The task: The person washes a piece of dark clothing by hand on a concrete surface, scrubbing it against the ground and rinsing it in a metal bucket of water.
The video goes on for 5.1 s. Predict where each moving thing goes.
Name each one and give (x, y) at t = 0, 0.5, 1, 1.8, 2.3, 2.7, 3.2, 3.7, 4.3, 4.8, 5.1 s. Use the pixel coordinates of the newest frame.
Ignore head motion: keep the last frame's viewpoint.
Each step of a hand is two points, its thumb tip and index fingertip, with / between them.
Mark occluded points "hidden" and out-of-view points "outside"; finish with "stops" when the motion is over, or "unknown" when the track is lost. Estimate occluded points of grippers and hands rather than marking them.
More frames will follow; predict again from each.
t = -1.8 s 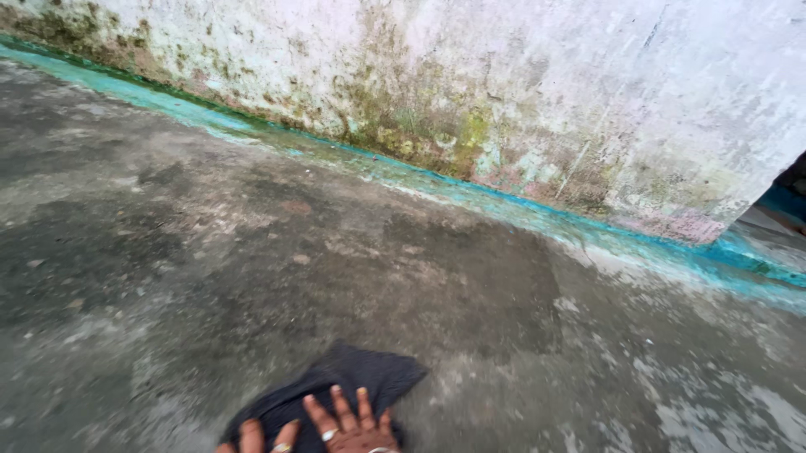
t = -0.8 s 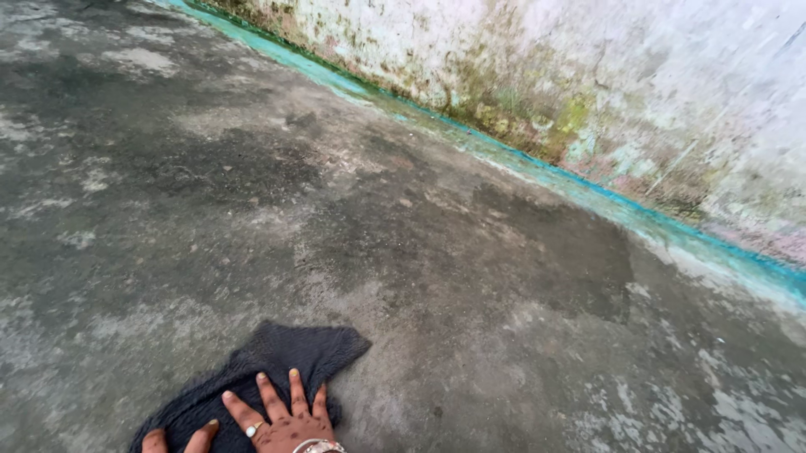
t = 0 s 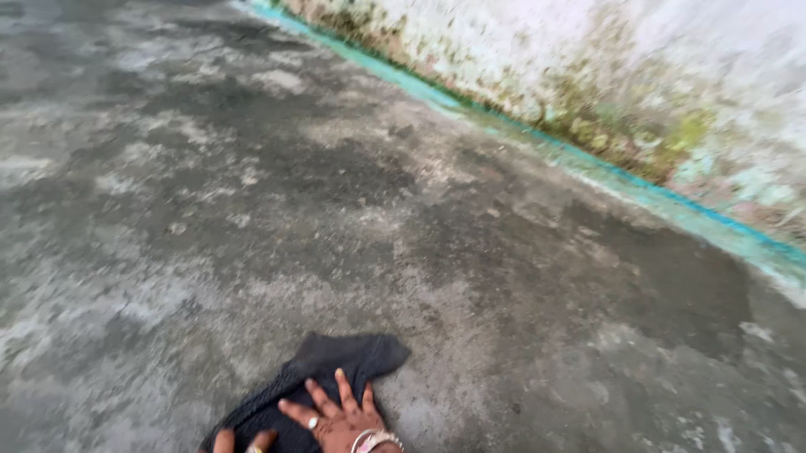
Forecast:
dark grey knitted cloth: (302, 386) (309, 400) (352, 387) (496, 389) (580, 409) (576, 419) (495, 435) (386, 422) (493, 438) outside outside
left hand: (241, 379)/(221, 372) (380, 432)/(352, 386) (364, 445)/(335, 386) (493, 443)/(479, 377) outside/(567, 394) outside/(557, 415) outside/(460, 435) outside/(335, 429) outside/(479, 430) outside outside
right hand: (303, 446)/(283, 402) (305, 431)/(286, 392) (365, 441)/(356, 380) (524, 447)/(510, 380) outside/(592, 405) outside/(586, 414) outside/(488, 427) outside/(381, 433) outside/(511, 440) outside outside

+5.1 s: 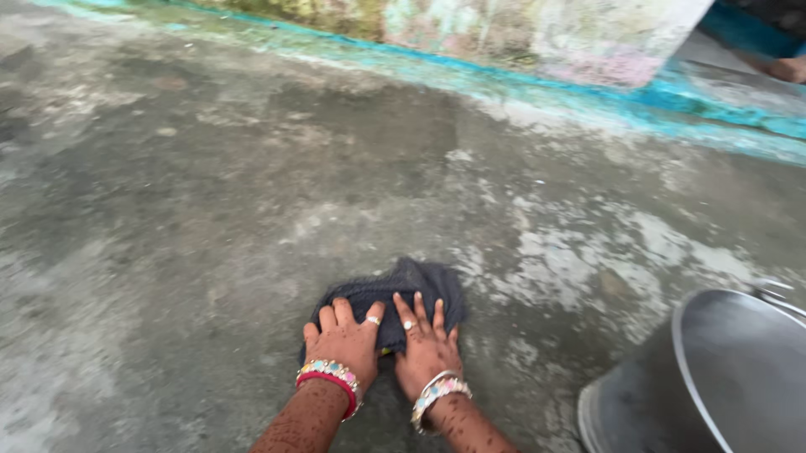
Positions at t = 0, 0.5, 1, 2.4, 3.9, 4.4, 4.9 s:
dark grey knitted cloth: (387, 306) (137, 332) outside outside hidden outside outside
left hand: (374, 350)/(377, 303) (99, 420)/(90, 369) outside outside unknown
right hand: (398, 354)/(398, 295) (146, 391)/(112, 327) outside outside outside outside outside

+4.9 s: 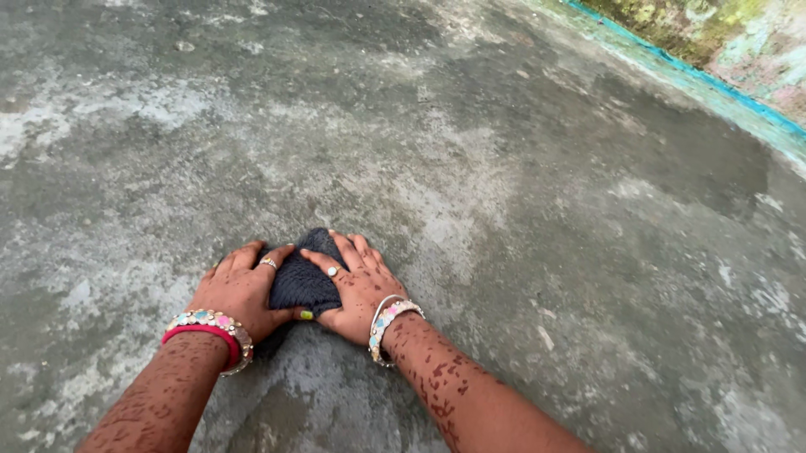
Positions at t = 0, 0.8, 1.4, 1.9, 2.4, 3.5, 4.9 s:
dark grey knitted cloth: (297, 279) (229, 357) outside outside (267, 355) outside (421, 414)
left hand: (302, 319)/(288, 246) (237, 410)/(226, 314) outside outside (292, 396)/(272, 313) outside/(390, 406) outside/(415, 357)
right hand: (316, 319)/(304, 253) (251, 414)/(251, 320) outside outside (319, 398)/(294, 331) outside/(430, 426) (459, 445)/(433, 374)

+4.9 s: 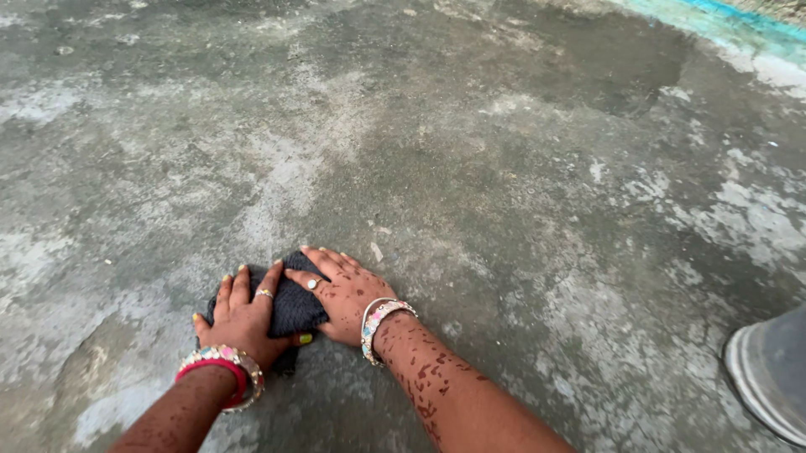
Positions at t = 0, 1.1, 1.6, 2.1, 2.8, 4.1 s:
dark grey knitted cloth: (283, 305) (322, 387) (325, 406) (335, 348) (371, 228) (376, 333)
left hand: (312, 343)/(281, 262) (324, 431)/(319, 337) outside/(306, 355) (332, 391)/(318, 304) (374, 260)/(349, 201) (368, 387)/(340, 302)
right hand: (320, 325)/(289, 270) (371, 427)/(337, 354) outside/(340, 369) (386, 381)/(352, 309) (409, 250)/(384, 196) (423, 359)/(388, 294)

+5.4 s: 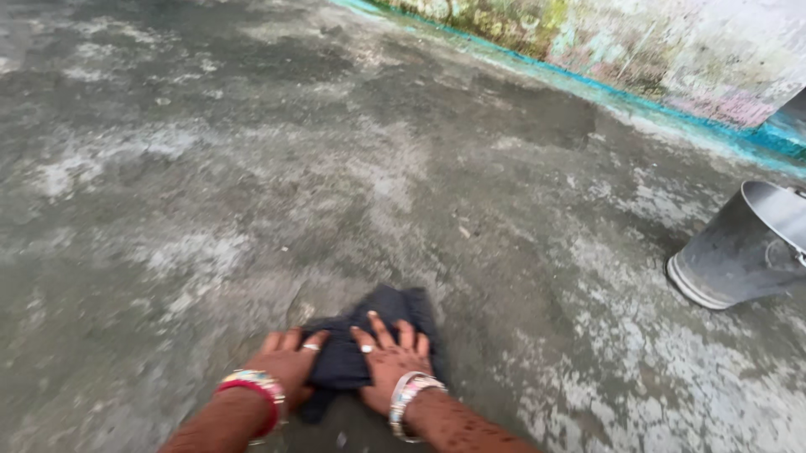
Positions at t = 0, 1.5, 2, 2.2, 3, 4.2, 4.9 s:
dark grey knitted cloth: (359, 349) (210, 436) (199, 379) (200, 344) (203, 292) outside outside
left hand: (305, 393)/(323, 331) outside/(161, 435) (185, 422)/(169, 360) (186, 381)/(172, 321) (190, 324)/(178, 279) outside outside
right hand: (367, 394)/(358, 327) outside/(224, 409) (228, 412)/(215, 337) (228, 370)/(213, 305) (231, 323)/(218, 272) outside outside

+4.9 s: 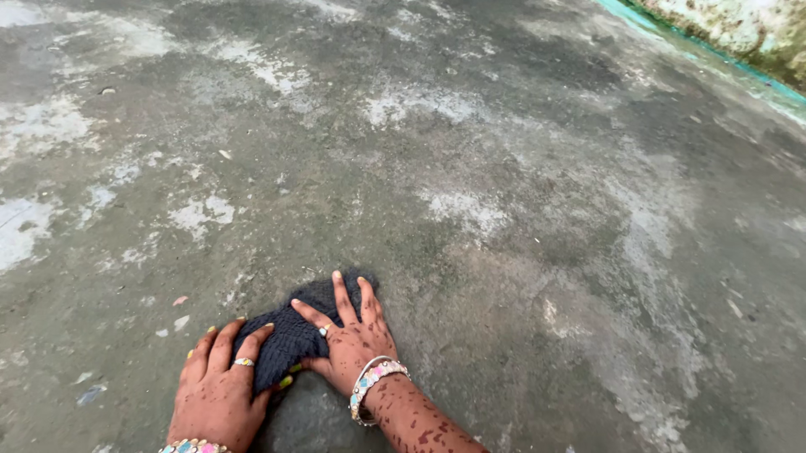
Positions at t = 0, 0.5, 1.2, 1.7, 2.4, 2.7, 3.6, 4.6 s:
dark grey knitted cloth: (287, 337) (283, 320) (289, 362) (293, 316) (288, 323) (288, 296) (203, 331) (227, 298)
left hand: (275, 387)/(267, 321) (260, 364)/(259, 304) (275, 413)/(270, 345) (280, 351)/(270, 303) (282, 364)/(267, 311) (268, 325)/(260, 279) (211, 378)/(202, 293) (232, 357)/(213, 259)
right hand: (302, 369)/(293, 304) (294, 351)/(297, 295) (317, 415)/(311, 336) (327, 331)/(311, 275) (322, 329)/(304, 279) (313, 315)/(319, 275) (215, 327)/(210, 278) (220, 347)/(205, 264)

